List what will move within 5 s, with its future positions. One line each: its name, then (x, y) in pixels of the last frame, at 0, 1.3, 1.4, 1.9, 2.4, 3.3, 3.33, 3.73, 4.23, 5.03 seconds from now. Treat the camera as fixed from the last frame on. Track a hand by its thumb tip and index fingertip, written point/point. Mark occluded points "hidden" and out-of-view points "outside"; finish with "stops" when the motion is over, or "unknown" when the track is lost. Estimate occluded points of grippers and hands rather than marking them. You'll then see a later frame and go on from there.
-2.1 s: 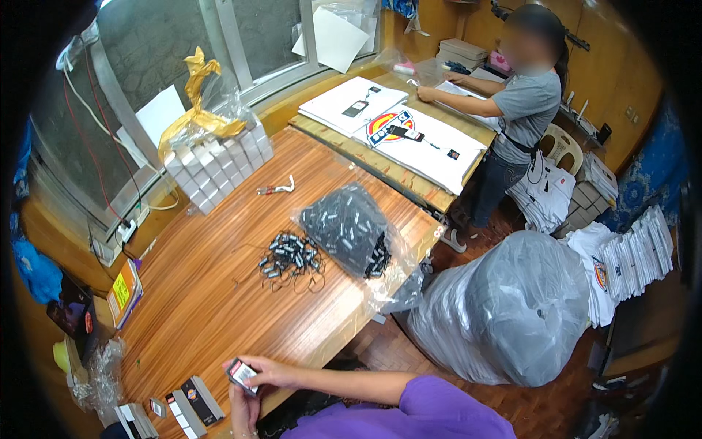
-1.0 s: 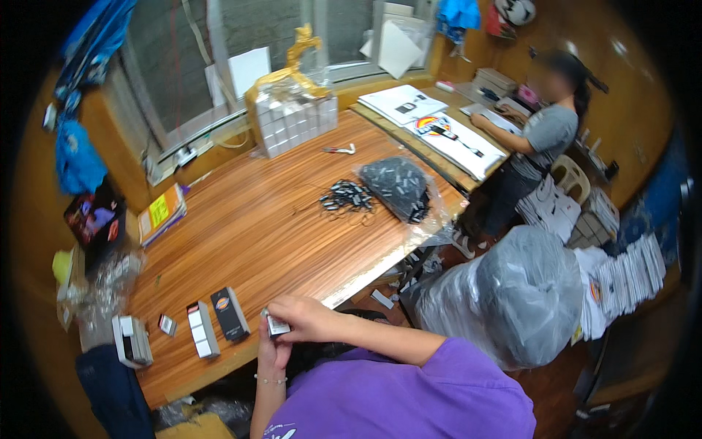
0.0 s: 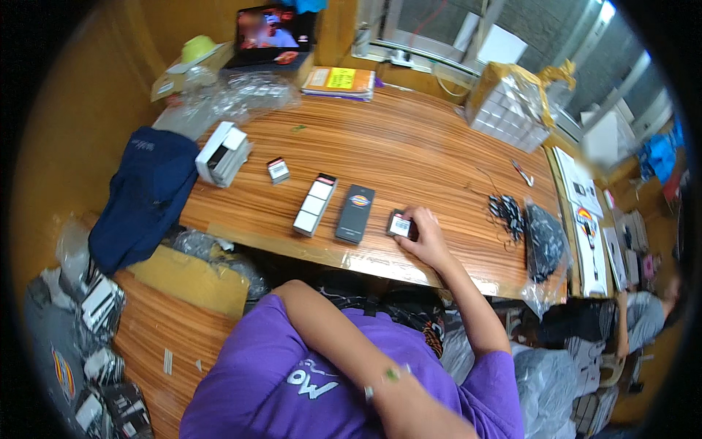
black Dickies hang tag with barcode label: hidden hidden hidden hidden hidden (355, 217) (355, 216) (374, 219) (368, 191) (361, 191)
left hand: outside (403, 333)/(415, 313) (399, 334)/(409, 315) (401, 335)/(419, 327) (333, 170)/(337, 165) (360, 217)/(365, 190) (361, 214)/(366, 187) (379, 205)/(383, 193) (363, 179)/(363, 161) (349, 173)/(350, 155)
right hand: (399, 240)/(406, 217) (414, 227)/(416, 220) (417, 227)/(417, 221) (416, 227)/(414, 224) (410, 230)/(409, 225) (404, 234)/(407, 213) (404, 233)/(408, 214) (397, 217)/(406, 202) (499, 233)/(482, 234) (526, 239)/(527, 234)

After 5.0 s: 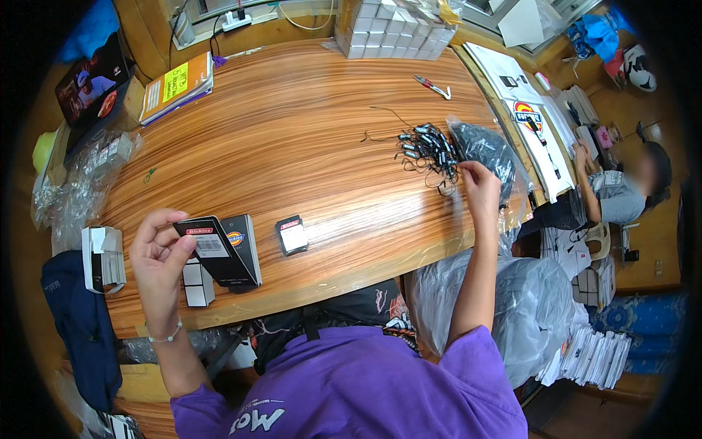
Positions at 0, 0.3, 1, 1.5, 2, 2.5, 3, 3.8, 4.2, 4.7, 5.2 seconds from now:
pile of black string fasteners: (429, 149) (425, 143) (372, 194) (391, 187) stops
black Dickies hang tag with barcode label: (217, 249) (216, 247) (215, 251) (220, 256) (227, 255) (281, 270) (291, 281) (255, 232) (258, 226) (246, 199) (292, 179)
black string fastener: hidden hidden hidden hidden (423, 127) (312, 190) (307, 224) (289, 229) (274, 212) (266, 268) (308, 219)
black string fastener: hidden hidden (367, 145) (350, 142) stops
left hand: (191, 238)/(181, 214) (189, 236)/(180, 212) (191, 239)/(182, 214) (201, 244)/(194, 216) (213, 247)/(213, 224) (273, 266)/(278, 253) (289, 272)/(297, 262) (244, 229)/(236, 201) (249, 223)/(240, 200) (242, 207)/(241, 186) (292, 187)/(292, 167)
right hand: (465, 169)/(464, 163) (405, 163)/(417, 136) (375, 152)/(384, 152) (371, 144)/(381, 141) (439, 106)/(444, 103) (334, 196)/(345, 174) (379, 149)/(379, 136) (289, 237)/(299, 233) (276, 223)/(282, 217) (263, 193)/(266, 192) (304, 171)/(307, 175)

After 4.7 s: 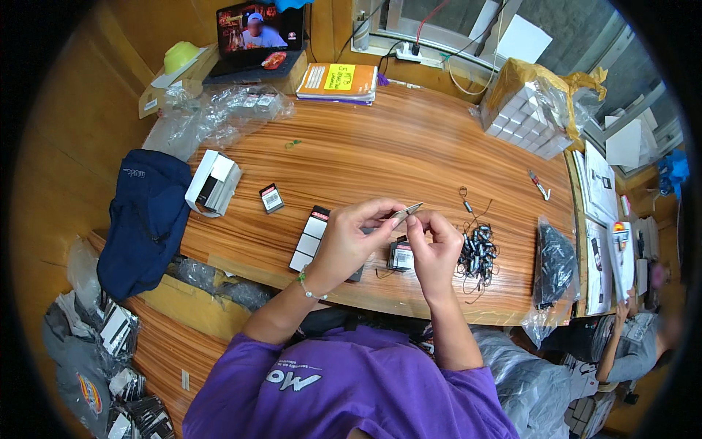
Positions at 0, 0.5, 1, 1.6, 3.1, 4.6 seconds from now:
black Dickies hang tag with barcode label: (399, 216) (430, 217) (444, 218) (409, 236) (422, 181) (386, 172)
black string fastener: (386, 271) (425, 250) (442, 250) (421, 256) (424, 168) (396, 204)
long tag with white panels: hidden hidden hidden hidden (309, 242) (383, 170)
left hand: (394, 220)/(399, 205) (428, 223)/(433, 209) (443, 223)/(447, 210) (416, 225)/(422, 215) (316, 235)/(321, 206) (382, 177)/(382, 166)
right hand: (411, 219)/(413, 218) (438, 215)/(439, 219) (448, 219)/(450, 221) (425, 227)/(428, 223) (446, 149)/(445, 141) (394, 164)/(397, 159)

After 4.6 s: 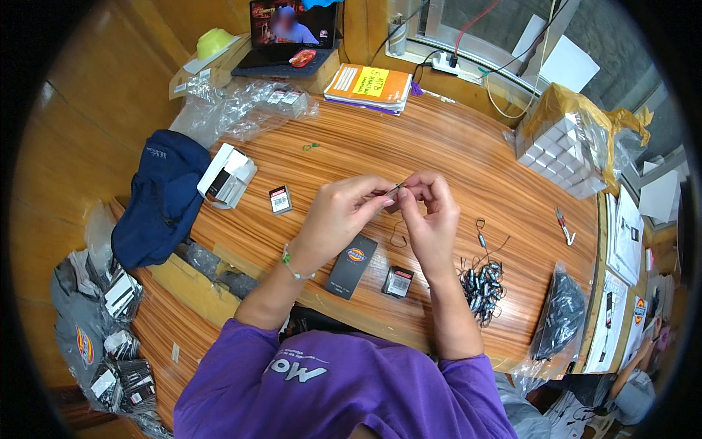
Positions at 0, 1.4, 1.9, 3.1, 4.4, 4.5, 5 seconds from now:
black Dickies hang tag with barcode label: (393, 198) (405, 222) (380, 217) (388, 228) (382, 225) stops
black string fastener: (397, 233) (417, 197) (396, 187) (387, 195) (386, 198) (386, 198) (389, 192)
long tag with white panels: (389, 194) (381, 214) (377, 225) (383, 234) (381, 229) (377, 235) (374, 240)
left hand: (387, 202)/(389, 190) (401, 215)/(393, 201) (387, 190)/(386, 181) (386, 183)/(386, 176) (388, 178)/(373, 164) (388, 178)/(374, 165) (392, 177)/(383, 164)
right hand: (403, 190)/(406, 185) (468, 175)/(460, 170) (422, 184)/(421, 166) (399, 200)/(408, 180) (393, 206)/(392, 200) (394, 205)/(393, 200) (397, 197)/(393, 190)

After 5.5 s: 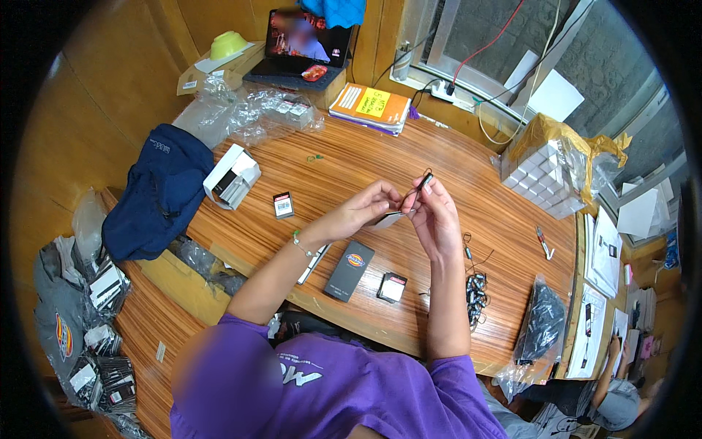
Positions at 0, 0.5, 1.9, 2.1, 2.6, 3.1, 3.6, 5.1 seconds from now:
black Dickies hang tag with barcode label: (385, 218) (366, 203) (333, 206) (333, 206) (333, 206) (333, 206) (361, 209) (365, 214)
black string fastener: (424, 180) (410, 161) (364, 171) (364, 171) (364, 171) (367, 171) (387, 175) (389, 176)
long tag with white panels: (387, 222) (355, 231) (324, 227) (324, 227) (324, 227) (324, 227) (351, 232) (356, 237)
black Dickies hang tag with barcode label: (349, 271) (349, 271) (349, 271) (349, 271) (349, 271) (349, 271) (349, 271) (343, 284)
left hand: (389, 201)/(397, 192) (379, 191)/(390, 171) (328, 231)/(333, 224) (326, 234)/(330, 227) (319, 244)/(321, 235) (326, 225)/(333, 213) (348, 235)/(366, 213) (345, 286)/(355, 255)
right hand: (427, 184)/(416, 184) (416, 155)/(411, 154) (361, 249)/(365, 241) (360, 257)/(362, 243) (352, 249)/(354, 233) (359, 197)/(364, 172) (395, 172)/(402, 153) (390, 302)/(394, 288)

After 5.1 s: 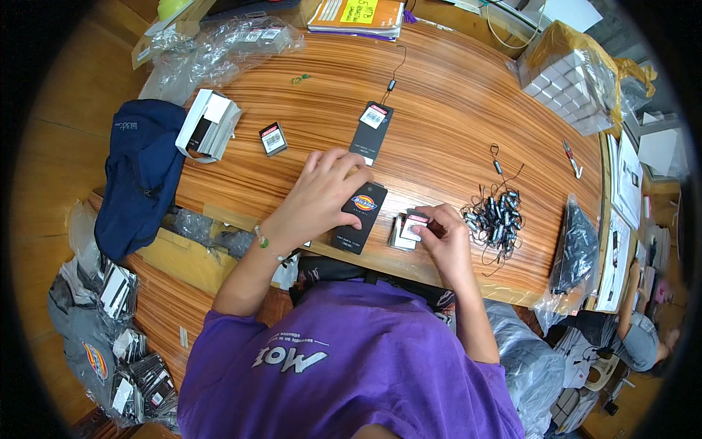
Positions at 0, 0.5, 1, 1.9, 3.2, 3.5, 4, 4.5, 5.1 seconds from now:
black Dickies hang tag with barcode label: (359, 217) (389, 229) (405, 215) (489, 218) (441, 220) (440, 186) (447, 185) (457, 182) (466, 181)
black string fastener: (497, 167) (497, 167) (497, 167) (485, 194) (441, 173) (486, 198) (447, 183) (442, 210) (437, 205)
left hand: (361, 218)/(368, 180) (378, 219)/(380, 203) (377, 203)/(383, 185) (474, 212)/(483, 206) (426, 193)/(436, 185) (417, 175)/(424, 161) (424, 172)/(428, 157) (428, 179)/(436, 163) (436, 190)/(446, 173)
right hand: (417, 230)/(419, 212) (403, 225)/(412, 203) (529, 169)/(529, 168) (487, 193)/(485, 189) (541, 181)/(539, 176) (499, 191)/(491, 191) (447, 190)/(454, 192) (446, 185)/(448, 190) (449, 182)/(445, 187)

